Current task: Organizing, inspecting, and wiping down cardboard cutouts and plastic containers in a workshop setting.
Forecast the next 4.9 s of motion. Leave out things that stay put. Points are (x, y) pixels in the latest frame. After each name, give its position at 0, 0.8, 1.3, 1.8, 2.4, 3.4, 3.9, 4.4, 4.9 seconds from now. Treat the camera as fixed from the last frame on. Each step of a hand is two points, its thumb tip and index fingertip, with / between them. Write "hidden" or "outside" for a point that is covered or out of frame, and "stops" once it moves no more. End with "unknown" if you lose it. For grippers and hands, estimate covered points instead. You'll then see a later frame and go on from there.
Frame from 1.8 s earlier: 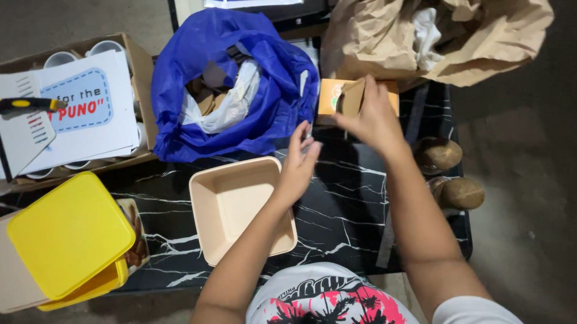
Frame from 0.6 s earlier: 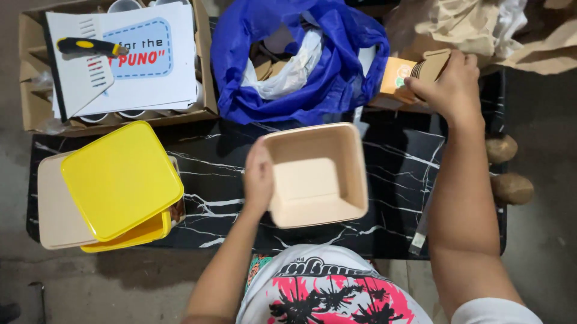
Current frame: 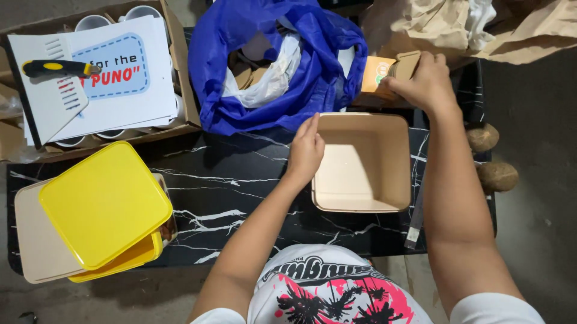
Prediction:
stack of round cardboard cutouts: (406, 67) (383, 68) (388, 77) stops
bunch of medal-shaped cardboard cutouts: hidden hidden hidden (253, 83) (263, 78) (265, 88) (222, 54) (258, 104) (258, 113)
blue bag with white plastic lining: (275, 65) (275, 65) (276, 58) (266, 59) (267, 48) (270, 55) stops
left hand: (317, 135)/(316, 114) (276, 112)/(274, 103) (247, 57)/(251, 41) (250, 70)/(242, 44) (263, 91)/(257, 67) (262, 95)/(272, 83) (216, 58)/(207, 51) (244, 113)/(240, 95) (232, 117)/(234, 96)
right hand: (388, 83)/(421, 58) (367, 86)/(400, 56) (310, 72)/(313, 54) (270, 54)/(274, 38) (278, 35)/(282, 33) (351, 90)/(351, 76) (338, 94)/(339, 82) (283, 84)/(278, 70) (280, 106)/(278, 94)

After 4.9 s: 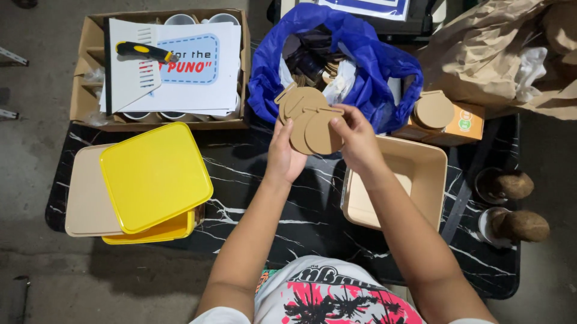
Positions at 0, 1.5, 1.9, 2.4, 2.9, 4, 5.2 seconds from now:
bunch of medal-shaped cardboard cutouts: (311, 121) (355, 146) (358, 145) (363, 142) (366, 143) (364, 142) (327, 133)
left hand: (290, 120)/(294, 102) (317, 144)/(329, 134) (330, 147)/(336, 141) (327, 144)/(334, 145) (332, 145)/(339, 145) (338, 152)/(337, 142) (315, 132)/(314, 124)
right hand: (334, 119)/(333, 107) (396, 148)/(384, 137) (394, 146)/(380, 134) (404, 145)/(395, 134) (407, 145)/(398, 134) (396, 137)/(395, 128) (415, 117)/(455, 95)

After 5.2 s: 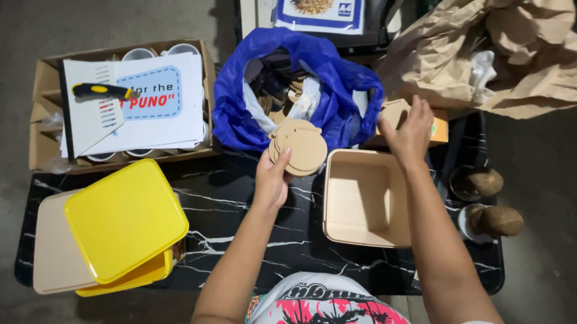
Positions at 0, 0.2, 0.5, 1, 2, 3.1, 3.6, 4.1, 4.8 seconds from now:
bunch of medal-shaped cardboard cutouts: (299, 148) (292, 143) (282, 159) (295, 163) (315, 169) (417, 149) (426, 146) (405, 150) (374, 156)
left hand: (287, 149)/(286, 140) (282, 146)/(280, 134) (273, 163)/(269, 155) (286, 173)/(276, 158) (294, 176)/(285, 159) (406, 154)/(394, 138) (409, 150)/(400, 139) (387, 152)/(375, 139) (347, 150)/(347, 143)
right hand: (384, 121)/(418, 97) (368, 119)/(382, 101) (307, 116)/(309, 98) (318, 173)/(310, 167) (359, 182)/(349, 174) (457, 145)/(439, 133) (460, 146)/(450, 136) (445, 147)/(434, 135) (405, 158)/(396, 143)

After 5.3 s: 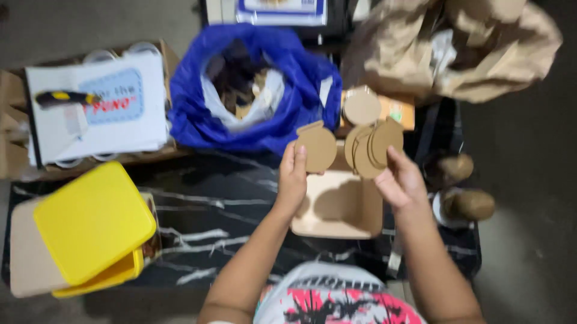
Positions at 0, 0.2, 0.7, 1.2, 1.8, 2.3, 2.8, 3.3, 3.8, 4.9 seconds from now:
bunch of medal-shaped cardboard cutouts: (352, 148) (351, 154) (347, 155) (352, 152) (365, 158) (354, 149) (326, 149) (345, 145) (353, 162) (329, 158)
left hand: (301, 146)/(313, 141) (309, 152)/(319, 148) (317, 160)/(315, 149) (333, 160)/(326, 148) (329, 163)/(337, 165) (337, 170)/(338, 160) (323, 157)/(304, 130) (326, 150)/(327, 147) (331, 158)/(328, 157) (315, 146)/(313, 135)
right hand: (392, 147)/(381, 136) (386, 154)/(374, 144) (376, 157)/(372, 143) (377, 154)/(375, 138) (395, 148)/(386, 129) (375, 144)/(374, 129) (411, 146)/(403, 134) (372, 158)/(369, 146) (380, 165)/(375, 149) (350, 170)/(345, 156)

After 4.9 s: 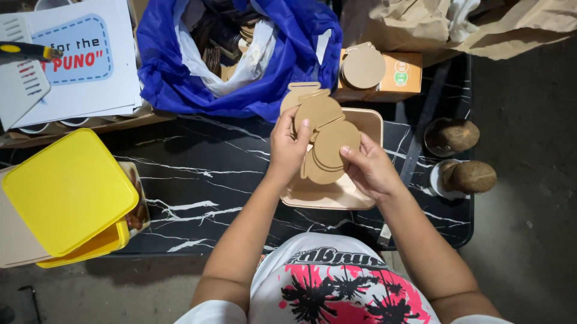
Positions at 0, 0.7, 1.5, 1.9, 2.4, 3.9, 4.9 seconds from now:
bunch of medal-shaped cardboard cutouts: (323, 133) (353, 125) (360, 124) (366, 125) (392, 131) (441, 156) (563, 104)
crumpled brown paper bag: (455, 25) (455, 25) (455, 25) (455, 25) (455, 25) (455, 25) outside
left hand: (307, 120)/(305, 108) (337, 138)/(333, 130) (335, 124)/(311, 98) (354, 139)/(347, 123) (373, 144)/(368, 131) (415, 128)/(438, 111) outside
right hand: (345, 147)/(340, 131) (375, 132)/(376, 118) (394, 130)/(392, 126) (397, 131)/(393, 126) (436, 142)/(431, 136) (460, 157)/(460, 137) (564, 105)/outside

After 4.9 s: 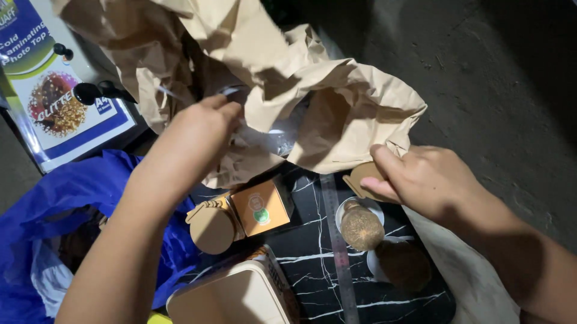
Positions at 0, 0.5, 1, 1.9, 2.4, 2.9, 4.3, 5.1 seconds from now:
bunch of medal-shaped cardboard cutouts: (368, 181) (343, 196) (283, 266) outside outside outside (272, 260) (237, 198)
white cloth: (208, 177) (208, 177) (208, 177) (208, 177) (208, 177) outside outside outside
crumpled brown paper bag: (261, 95) (260, 95) (285, 85) stops
left hand: (224, 131)/(236, 112) (210, 143)/(217, 141) (242, 272)/(232, 247) outside outside outside outside outside
right hand: (367, 184)/(384, 160) (340, 197)/(364, 178) (273, 262)/(266, 213) outside outside outside (257, 269)/(261, 234) (243, 213)/(231, 176)

